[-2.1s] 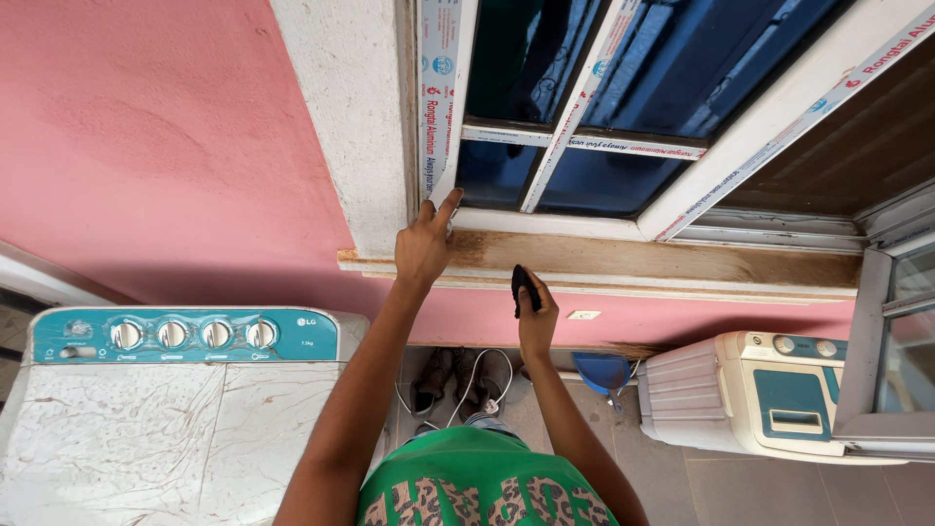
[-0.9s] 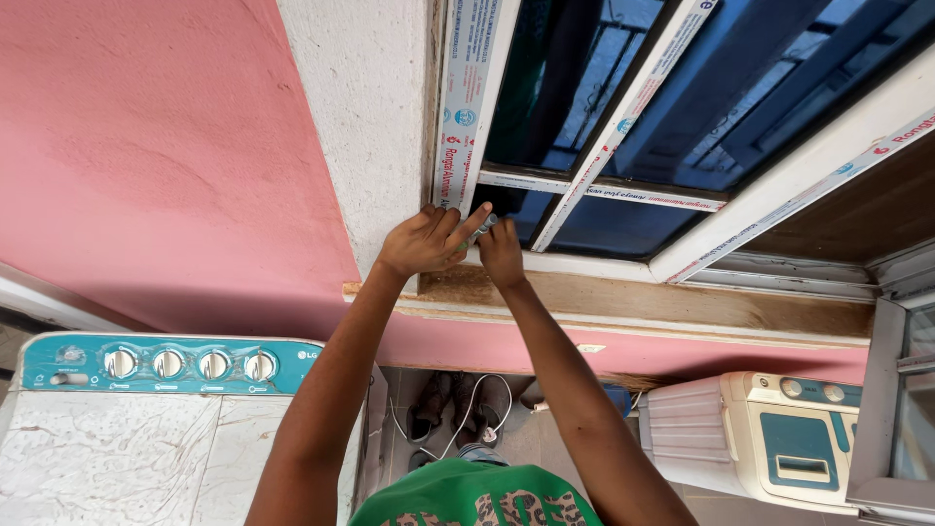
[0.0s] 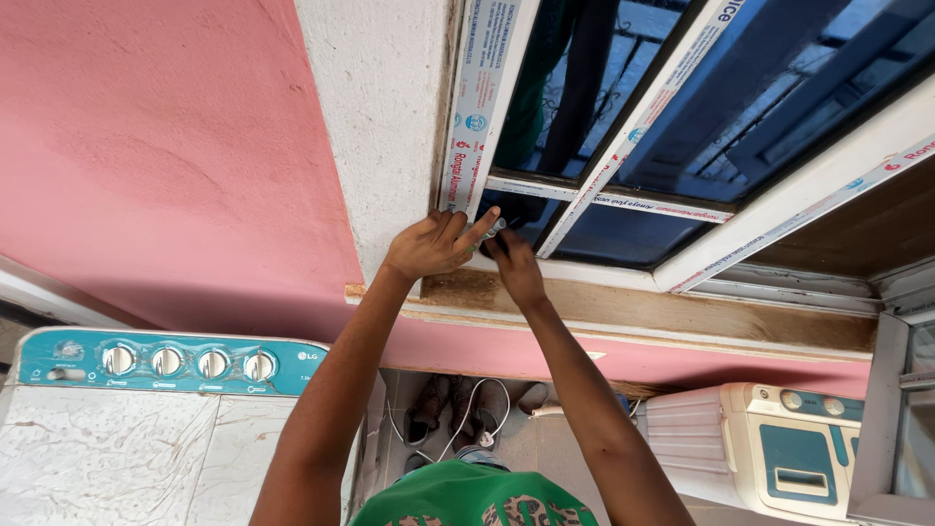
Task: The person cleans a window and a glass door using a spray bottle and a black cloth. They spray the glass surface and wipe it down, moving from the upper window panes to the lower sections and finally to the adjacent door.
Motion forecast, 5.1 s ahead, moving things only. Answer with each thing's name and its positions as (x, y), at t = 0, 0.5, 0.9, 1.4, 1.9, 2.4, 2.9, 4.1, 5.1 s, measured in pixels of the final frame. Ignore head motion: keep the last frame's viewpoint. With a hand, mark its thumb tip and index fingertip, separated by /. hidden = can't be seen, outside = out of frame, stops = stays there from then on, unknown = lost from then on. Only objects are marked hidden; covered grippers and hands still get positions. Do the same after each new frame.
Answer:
small clear spray bottle with green label: (491, 231) (490, 228) (491, 230) (490, 226) (493, 226) (492, 228) (490, 231) (484, 226) (478, 252)
black cloth: (500, 240) (544, 218) (515, 235) (507, 206) (545, 220) (523, 243) (491, 217) (504, 231) (590, 237)
left hand: (464, 237)/(494, 208) (465, 238)/(494, 207) (463, 235)/(493, 207) (461, 228)/(492, 205) (467, 227)/(494, 205) (467, 225)/(493, 205) (463, 226)/(490, 206) (459, 225)/(484, 206) (476, 254)/(490, 208)
right hand: (499, 254)/(491, 237) (547, 241)/(544, 217) (504, 262)/(506, 244) (491, 240)/(494, 215) (540, 234)/(551, 206) (529, 261)/(532, 238) (474, 253)/(485, 234) (496, 257)/(503, 235) (561, 247)/(589, 228)

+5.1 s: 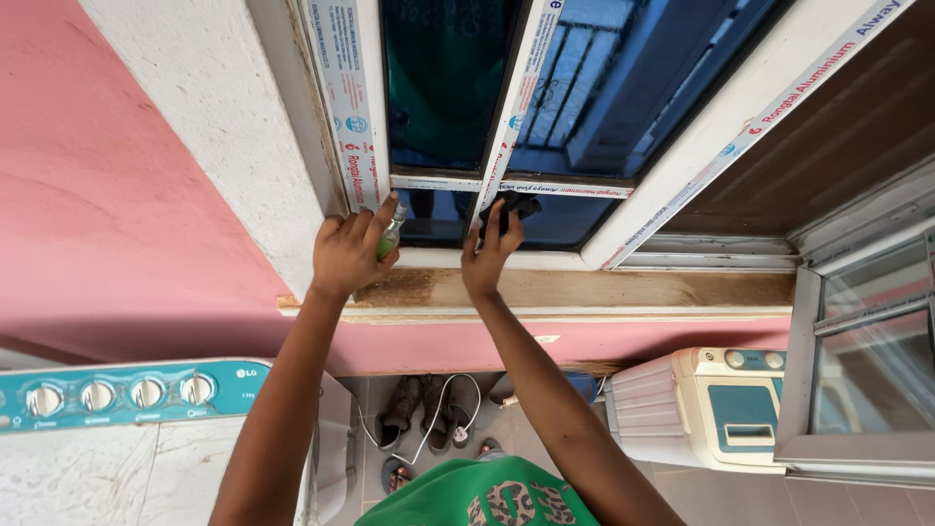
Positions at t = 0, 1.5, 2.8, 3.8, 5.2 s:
small clear spray bottle with green label: (389, 238) (500, 302) (504, 235) (500, 281) (494, 179)
black cloth: (505, 212) (603, 202) (636, 157) (577, 117) (553, 134)
left hand: (391, 241)/(389, 193) (521, 312)/(493, 267) (522, 244)/(501, 191) (522, 289)/(490, 236) (509, 187)/(490, 134)
right hand: (481, 225)/(501, 203) (596, 215)/(595, 208) (620, 174)/(633, 161) (559, 154)/(565, 133) (543, 163)/(539, 140)

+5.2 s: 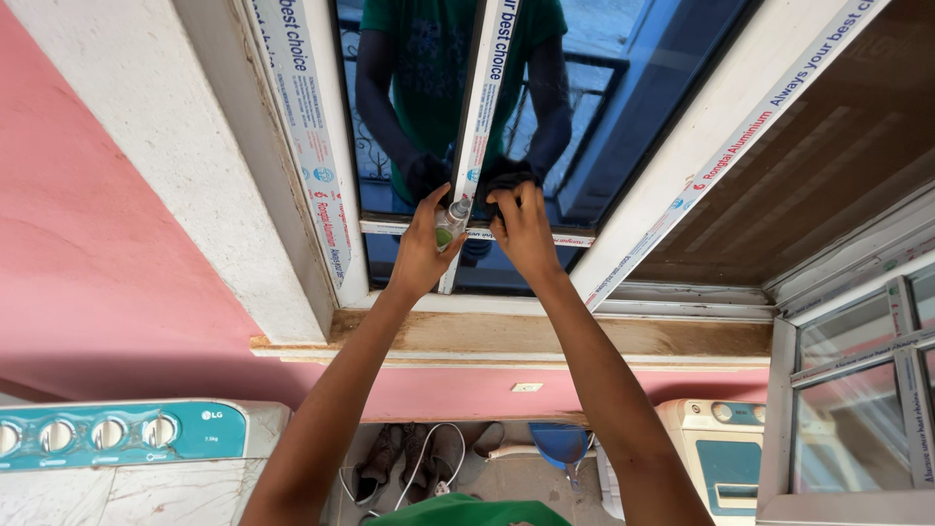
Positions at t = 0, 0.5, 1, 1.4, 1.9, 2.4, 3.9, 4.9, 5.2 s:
small clear spray bottle with green label: (450, 226) (441, 227) (430, 231) (429, 230) (428, 231) (427, 230) (423, 230) (432, 223) (486, 189)
black cloth: (508, 186) (569, 53) (526, 105) (544, 111) (618, 150) (535, 212) (604, 177) (575, 89) (583, 110)
left hand: (466, 234)/(445, 185) (461, 239)/(442, 199) (451, 242)/(433, 206) (446, 246)/(432, 209) (444, 245)/(431, 208) (448, 244)/(432, 211) (442, 243)/(427, 209) (454, 232)/(437, 206) (514, 205)/(482, 170)
right hand: (500, 213)/(494, 191) (550, 105)/(552, 84) (527, 141)/(516, 116) (534, 145)/(547, 117) (601, 165)/(621, 151) (528, 226)/(536, 211) (589, 183)/(626, 166) (560, 131)/(579, 96) (566, 152)/(569, 113)

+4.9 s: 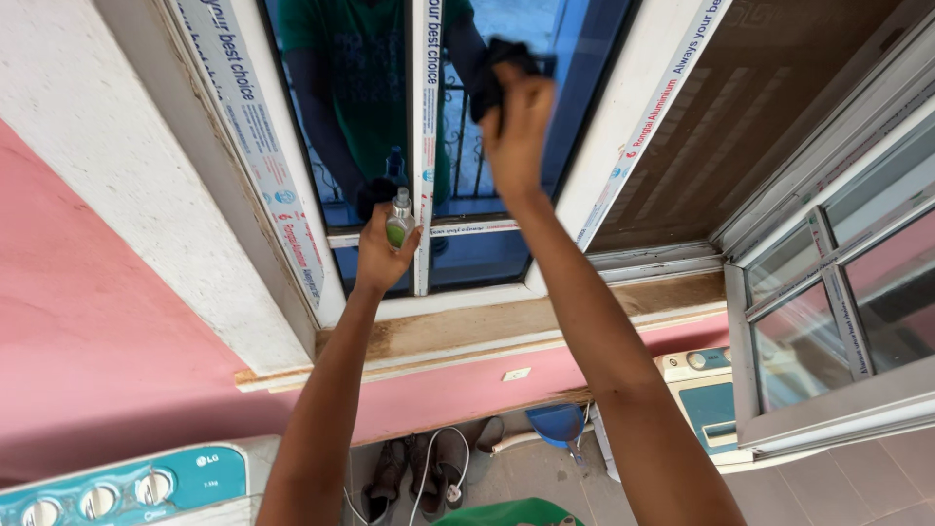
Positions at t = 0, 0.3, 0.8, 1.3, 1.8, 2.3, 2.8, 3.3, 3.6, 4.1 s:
small clear spray bottle with green label: (399, 222) (442, 180) (452, 109) (453, 111) (451, 111) stops
black cloth: (504, 76) (515, 93) (526, 123) (558, 44) outside (518, 126) (507, 56) outside outside outside
left hand: (422, 227)/(401, 205) (471, 190)/(436, 164) (485, 106)/(452, 91) (483, 111)/(451, 94) (481, 112)/(450, 91) (479, 114)/(447, 94) stops
right hand: (499, 116)/(508, 81) (508, 134)/(503, 98) (530, 155)/(517, 132) (551, 90)/(547, 58) (579, 8)/outside (503, 144)/(475, 142) unknown

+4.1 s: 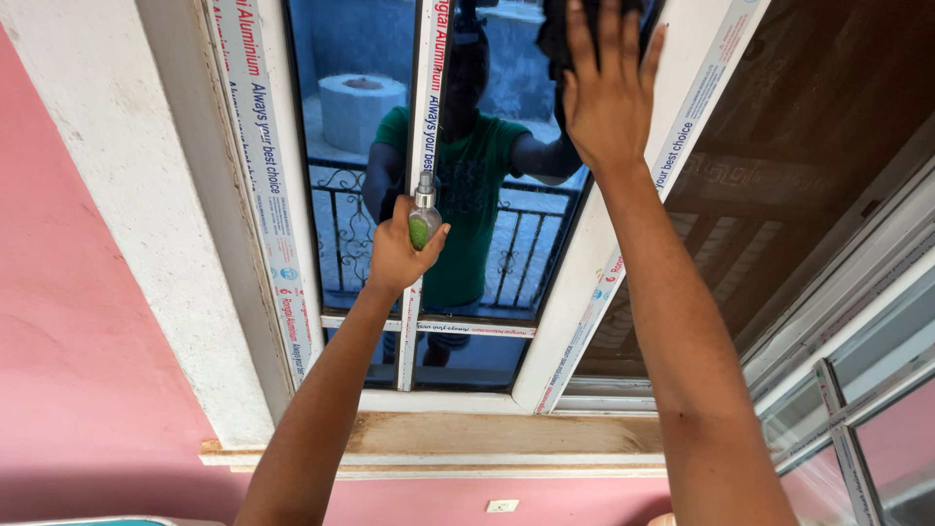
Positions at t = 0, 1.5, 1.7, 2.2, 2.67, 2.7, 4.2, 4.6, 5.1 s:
small clear spray bottle with green label: (424, 222) (427, 225) (429, 225) (427, 230) (356, 238) (347, 236) (287, 228) (299, 264) (308, 266)
black cloth: (573, 32) (515, 181) (577, 81) (542, 229) (483, 192) (475, 179) (295, 61) (367, 239) (387, 159)
left hand: (447, 226)/(423, 205) (450, 236)/(424, 207) (452, 235)/(426, 205) (451, 242)/(424, 208) (383, 246)/(352, 215) (374, 245)/(342, 213) (293, 239)/(258, 215) (304, 274)/(282, 244) (312, 274)/(290, 249)
right hand: (564, 74)/(574, 3) (515, 220)/(489, 190) (566, 121)/(572, 58) (546, 259)/(540, 223) (485, 222)/(488, 200) (475, 206)/(479, 184) (310, 89)/(282, 69) (358, 276)/(355, 272) (394, 190)/(379, 180)

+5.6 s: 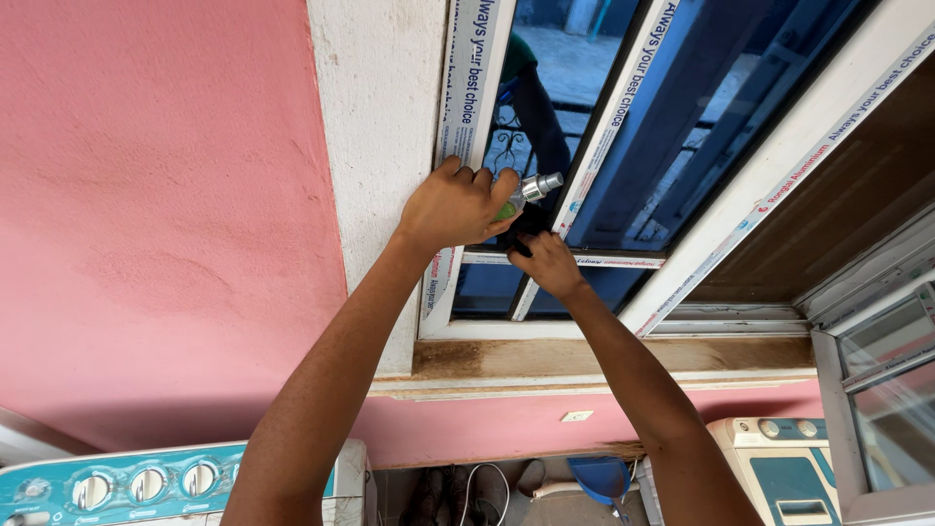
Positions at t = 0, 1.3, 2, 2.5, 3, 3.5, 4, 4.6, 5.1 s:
black cloth: (529, 228) (570, 111) (533, 167) outside (530, 171) (598, 27) (531, 228) (500, 167) (526, 226)
right hand: (522, 258)/(512, 256) (574, 159)/(560, 134) (518, 216)/(516, 190) (513, 61)/outside (516, 240)/(515, 200) (535, 113)/(576, 39) (495, 276)/(511, 232) (458, 233)/(478, 192) (496, 279)/(510, 242)

